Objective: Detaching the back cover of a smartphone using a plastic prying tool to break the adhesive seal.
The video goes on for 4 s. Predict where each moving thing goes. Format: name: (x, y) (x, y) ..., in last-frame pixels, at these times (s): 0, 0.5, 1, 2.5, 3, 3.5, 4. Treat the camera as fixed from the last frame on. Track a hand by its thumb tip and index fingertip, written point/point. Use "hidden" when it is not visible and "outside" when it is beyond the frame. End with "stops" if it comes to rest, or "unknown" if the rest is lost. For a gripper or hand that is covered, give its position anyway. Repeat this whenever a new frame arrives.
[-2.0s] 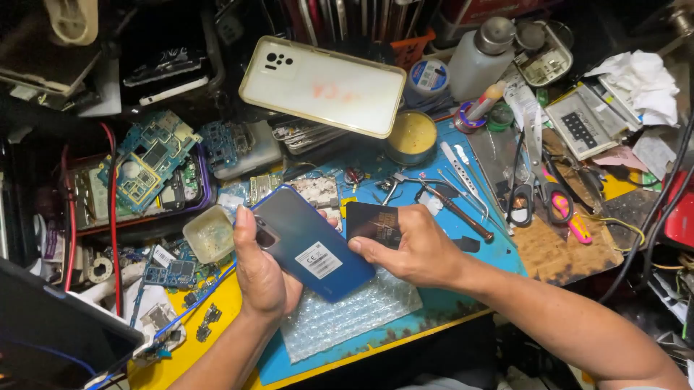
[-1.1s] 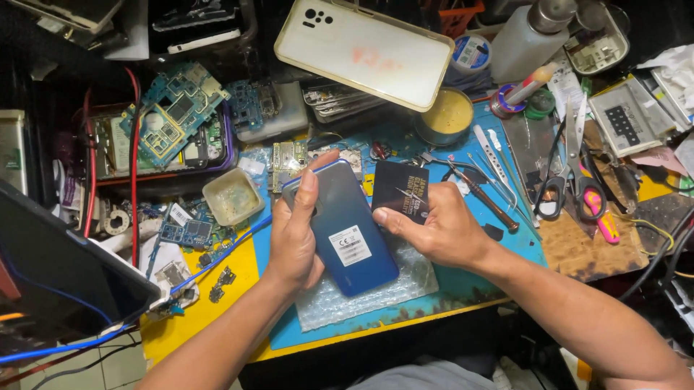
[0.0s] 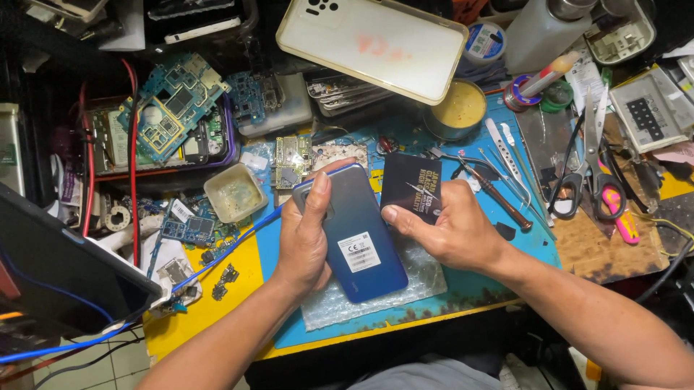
blue smartphone: (351, 233) (353, 234) (351, 234) (337, 221) (333, 220) (311, 207) (309, 207)
black and pale blue plastic prying card: (411, 186) (407, 178) (397, 165) (398, 172) (399, 184) (397, 213) (395, 217)
left hand: (322, 178)/(347, 159) (334, 180)/(356, 170) (331, 178)/(354, 160) (324, 179)/(333, 145) (317, 177)/(324, 146) (285, 162)/(296, 133) (284, 162)/(295, 133)
right hand: (391, 210)/(387, 217) (383, 198)/(380, 205) (380, 188)/(381, 203) (376, 198)/(375, 202) (371, 208)/(360, 197) (380, 241)/(407, 250) (378, 241)/(409, 252)

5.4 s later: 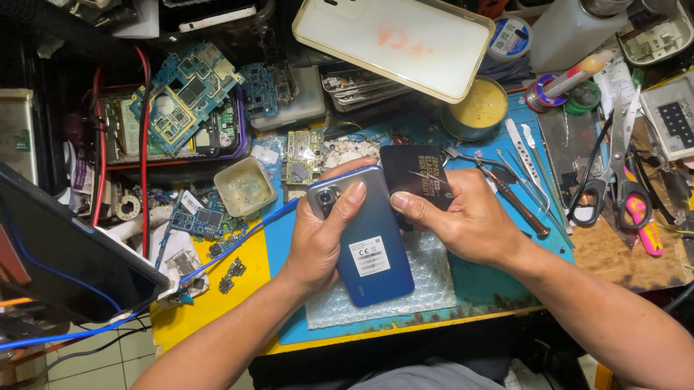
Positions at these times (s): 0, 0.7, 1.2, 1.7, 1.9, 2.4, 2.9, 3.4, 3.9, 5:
blue smartphone: (363, 236) (366, 238) (365, 238) (371, 239) (375, 243) (370, 249) (360, 245) (347, 219) (384, 267) (386, 266)
black and pale blue plastic prying card: (415, 180) (427, 165) (425, 166) (432, 159) (440, 155) (439, 156) (441, 160) (446, 240) (459, 238) (494, 218)
left hand: (362, 188)/(372, 165) (360, 192)/(373, 168) (353, 189)/(364, 159) (369, 196)/(374, 164) (382, 200)/(390, 166) (392, 214)/(407, 182) (372, 191)/(397, 169) (327, 168)/(345, 141) (347, 261)/(339, 217) (403, 303)/(392, 229)
right hand: (397, 200)/(419, 220) (400, 193)/(415, 205) (400, 194)/(392, 184) (402, 184)/(397, 195) (405, 180)/(403, 195) (419, 188)/(414, 193) (416, 182)/(410, 188) (418, 261)/(415, 252) (441, 261)/(451, 264) (470, 226)/(469, 222)

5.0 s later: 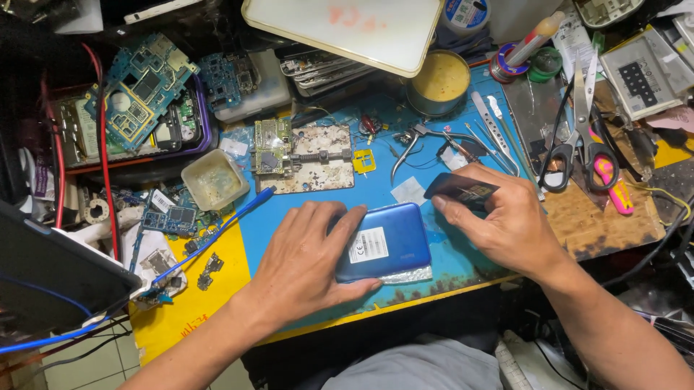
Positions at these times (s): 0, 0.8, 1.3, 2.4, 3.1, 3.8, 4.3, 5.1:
blue smartphone: (360, 247) (356, 230) stops
black and pale blue plastic prying card: (461, 190) (439, 177) (438, 178) (436, 175) (419, 171) (426, 171) (446, 200) (448, 210)
left hand: (379, 282)/(363, 210) (397, 260)/(375, 193) (399, 260)/(374, 193) (395, 264)/(380, 193) (395, 265)/(379, 193) (395, 265)/(386, 193) stops
right hand: (438, 199)/(438, 196) (423, 191)/(426, 184) (422, 190)/(425, 189) (419, 204)/(428, 205) (405, 185)/(407, 182) (413, 190)/(418, 181) (425, 223)/(422, 144) (429, 232)/(422, 170)

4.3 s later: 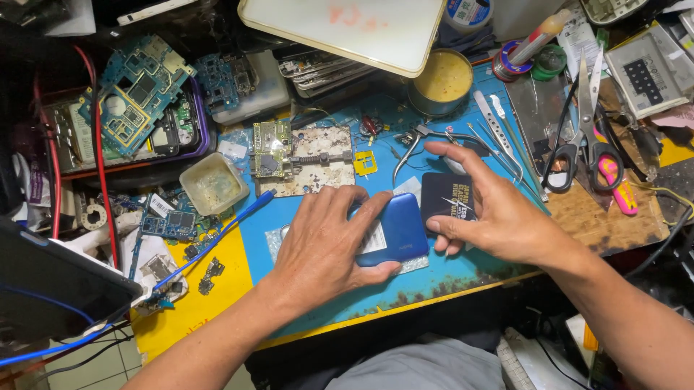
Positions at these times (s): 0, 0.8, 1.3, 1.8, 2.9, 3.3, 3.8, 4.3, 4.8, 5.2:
blue smartphone: (359, 235) (360, 234) (360, 233) (360, 233) (361, 232) (361, 233) (358, 234) (357, 248) (352, 254) (363, 255)
black and pale blue plastic prying card: (449, 202) (451, 211) (457, 225) (446, 180) (454, 209) (449, 196) (471, 187) (474, 229) (488, 237) (467, 271)
left hand: (398, 267)/(388, 195) (398, 266)/(388, 194) (399, 265)/(385, 194) (399, 265)/(387, 194) (399, 265)/(388, 192) (404, 280)/(385, 195) (399, 267)/(374, 193) (387, 281)/(338, 219) (381, 290)/(334, 225) (389, 286)/(343, 231)
right hand: (427, 225)/(424, 145) (431, 234)/(424, 171) (435, 244)/(430, 186) (424, 196)/(433, 136) (441, 227)/(430, 172) (430, 216)/(429, 153) (448, 212)/(476, 147) (488, 260)/(505, 241) (462, 259)/(522, 209) (444, 284)/(462, 251)

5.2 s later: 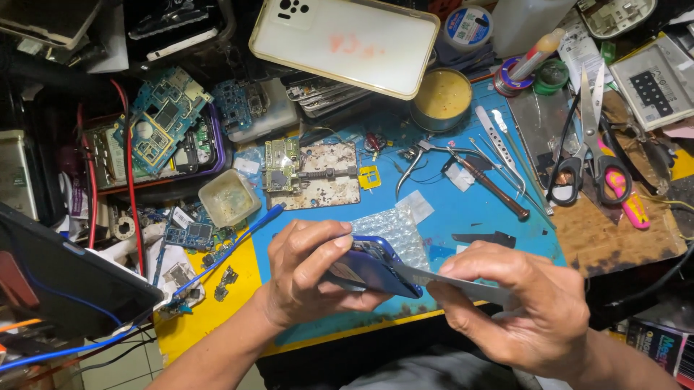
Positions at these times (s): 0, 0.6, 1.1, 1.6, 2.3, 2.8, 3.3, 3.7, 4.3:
blue smartphone: (363, 268) (356, 246) (353, 243) (355, 238) (357, 242) (350, 243) stops
black and pale blue plastic prying card: (461, 285) (458, 279) (437, 212) (426, 217) (423, 212) (411, 199) (408, 198) (414, 189) (410, 162)
left hand: (389, 298)/(343, 245) (391, 276)/(336, 213) (393, 253)/(349, 159) (364, 216)/(340, 158) (367, 216)/(341, 172) (367, 195)/(365, 158) (366, 199)/(369, 164) (366, 199)/(367, 165) (361, 198)/(362, 166)
right hand: (439, 297)/(456, 266) (436, 285)/(452, 262) (412, 231)/(417, 175) (403, 222)/(403, 178) (400, 209)/(400, 184) (392, 204)/(385, 172) (391, 203)/(384, 168) (396, 194)/(396, 166) (426, 159)/(385, 140)

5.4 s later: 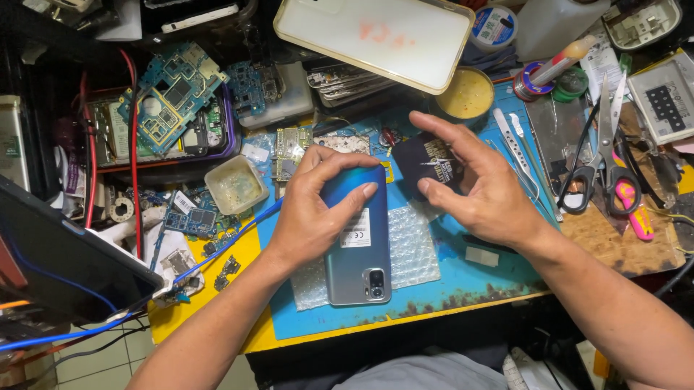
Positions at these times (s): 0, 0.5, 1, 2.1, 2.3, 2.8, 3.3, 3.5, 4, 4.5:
blue smartphone: (357, 234) (356, 234) (359, 234) (369, 240) (365, 241) (365, 239) (355, 206) (355, 205) (357, 208) (360, 207)
black and pale blue plastic prying card: (427, 165) (440, 157) (428, 152) (404, 166) (397, 165) (412, 181) (417, 155) (420, 159) (424, 161) (431, 158)
left hand: (371, 186)/(374, 161) (370, 186)/(371, 160) (375, 184)/(379, 156) (360, 188)/(354, 159) (349, 179)/(345, 160) (345, 174)/(343, 161) (346, 137)/(343, 122) (345, 135)/(344, 124) (354, 141)/(349, 128) (364, 143)/(356, 126)
right hand: (420, 183)/(416, 117) (428, 162)/(437, 174) (412, 165)/(409, 177) (393, 202)/(392, 187) (379, 204)/(378, 194) (397, 222)/(394, 212) (389, 187)/(388, 183) (390, 192)/(389, 187) (391, 196)/(389, 187) (398, 190)/(395, 185)

